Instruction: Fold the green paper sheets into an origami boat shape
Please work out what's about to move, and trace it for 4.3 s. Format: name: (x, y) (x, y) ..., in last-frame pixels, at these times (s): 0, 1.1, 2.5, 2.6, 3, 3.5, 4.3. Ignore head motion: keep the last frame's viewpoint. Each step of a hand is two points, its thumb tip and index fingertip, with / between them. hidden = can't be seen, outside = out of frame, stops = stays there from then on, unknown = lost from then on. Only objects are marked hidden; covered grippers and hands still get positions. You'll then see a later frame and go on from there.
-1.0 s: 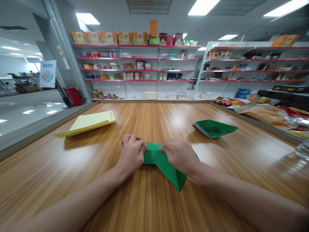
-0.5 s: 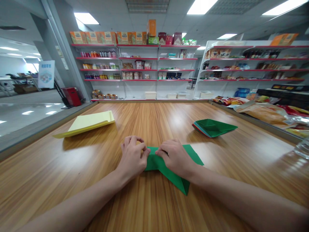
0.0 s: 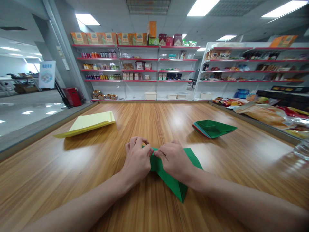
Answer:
green folded paper sheet: (171, 174) (157, 167) (146, 169) (146, 169) (145, 166) (148, 170) (155, 167)
left hand: (150, 149)/(151, 154) (146, 150)/(147, 157) (142, 156)/(146, 157) (142, 156)/(146, 158) (140, 154)/(145, 155) (144, 156)/(147, 159) (149, 152)/(151, 155)
right hand: (156, 151)/(162, 159) (156, 148)/(161, 156) (157, 150)/(160, 157) (157, 150)/(160, 156) (159, 147)/(159, 151) (157, 150)/(160, 156) (157, 148)/(160, 156)

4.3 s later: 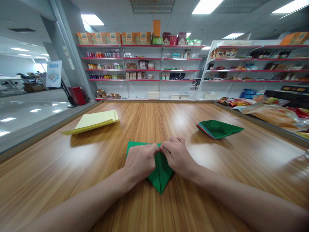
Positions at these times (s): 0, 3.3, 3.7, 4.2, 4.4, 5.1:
green folded paper sheet: (159, 166) (166, 134) (157, 135) (155, 142) (155, 144) (153, 143)
left hand: (154, 150)/(155, 154) (155, 163)/(157, 148) (155, 144)/(157, 147) (150, 140)/(143, 130) (153, 143)/(154, 140) (155, 145)/(155, 143)
right hand: (162, 147)/(164, 155) (161, 159)/(161, 153) (161, 152)/(159, 150) (159, 153)/(163, 160) (160, 154)/(163, 161) (161, 154)/(168, 166)

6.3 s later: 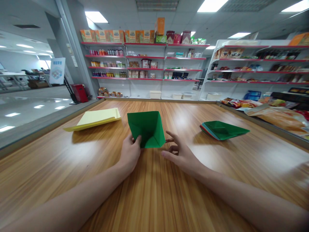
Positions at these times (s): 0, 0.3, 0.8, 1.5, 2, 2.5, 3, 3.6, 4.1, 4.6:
green folded paper sheet: (147, 130) (160, 134) (151, 143) (151, 151) (159, 148) (166, 131) (165, 134) (158, 129) (160, 131) (153, 138)
left hand: (145, 136)/(144, 133) (149, 139)/(146, 133) (141, 133)/(146, 130) (147, 136)/(157, 139) (151, 136)/(160, 145) (162, 150)/(164, 152) (158, 144)/(162, 151) (149, 136)/(148, 133) (143, 130)/(146, 131) (136, 133)/(134, 121)
right hand: (163, 151)/(167, 132) (165, 150)/(164, 142) (168, 160)/(156, 142) (168, 164)/(153, 144) (164, 178)/(154, 147) (172, 139)/(166, 136) (170, 141)/(165, 135) (176, 133)/(176, 139) (177, 133)/(175, 136) (170, 150)/(165, 142)

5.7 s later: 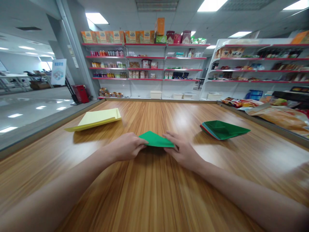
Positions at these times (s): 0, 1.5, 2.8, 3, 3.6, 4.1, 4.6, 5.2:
green folded paper sheet: (154, 140) (151, 189) (158, 161) (156, 157) (148, 189) (158, 128) (157, 133) (166, 133)
left hand: (145, 146)/(150, 146) (159, 162)/(158, 158) (150, 141)/(147, 140) (147, 140)/(145, 139) (159, 164)/(158, 161) (144, 138)/(147, 132) (140, 130)/(138, 130) (133, 127)/(144, 135)
right hand: (167, 148)/(162, 136) (172, 159)/(165, 153) (166, 161)/(157, 142) (171, 162)/(155, 141) (178, 150)/(159, 143) (181, 130)/(177, 139) (181, 130)/(177, 138) (187, 127)/(183, 136)

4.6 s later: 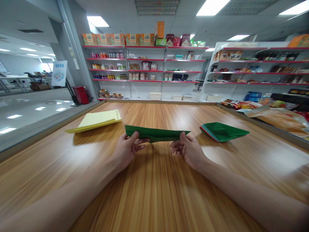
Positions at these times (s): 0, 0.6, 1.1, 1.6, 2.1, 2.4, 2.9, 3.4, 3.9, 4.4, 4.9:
green folded paper sheet: (157, 135) (166, 135) (154, 188) (135, 188) (147, 185) (151, 181) (150, 187) (155, 188) (155, 189) (153, 190) (167, 159)
left hand: (140, 133)/(138, 132) (134, 129)/(144, 137) (170, 172)/(164, 150) (167, 169)/(175, 172) (166, 164)/(163, 170) (166, 148)/(167, 159) (170, 151)/(173, 165) (170, 155)/(177, 168) (170, 158)/(171, 169) (167, 154)/(168, 167) (154, 140)/(149, 135)
right hand: (181, 132)/(177, 140) (186, 129)/(183, 138) (174, 156)/(169, 161) (173, 151)/(168, 163) (169, 146)/(167, 154) (168, 146)/(167, 158) (166, 158)/(169, 175) (169, 152)/(170, 173) (171, 153)/(171, 169) (167, 157)/(171, 172) (176, 137)/(164, 148)

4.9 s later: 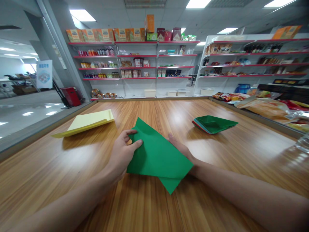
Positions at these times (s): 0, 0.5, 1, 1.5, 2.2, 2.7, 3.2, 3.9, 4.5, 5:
green folded paper sheet: (157, 156) (149, 157) (153, 174) (153, 182) (155, 175) (145, 146) (148, 149) (148, 148) (146, 157) (143, 164)
left hand: (143, 138)/(139, 134) (143, 142)/(142, 134) (152, 161)/(150, 152) (150, 159)/(137, 157) (153, 167)/(148, 152) (144, 153)/(151, 148) (154, 173)/(151, 161) (142, 156)/(134, 163) (133, 171)/(124, 173) (137, 176)/(132, 172)
right hand: (166, 134)/(155, 145) (159, 156)/(154, 156) (157, 159)/(163, 157) (156, 168)/(165, 157) (162, 162)/(168, 155) (157, 161)/(154, 156) (155, 158)/(155, 158) (163, 149)/(161, 150) (163, 153)/(164, 155) (162, 157)/(165, 160)

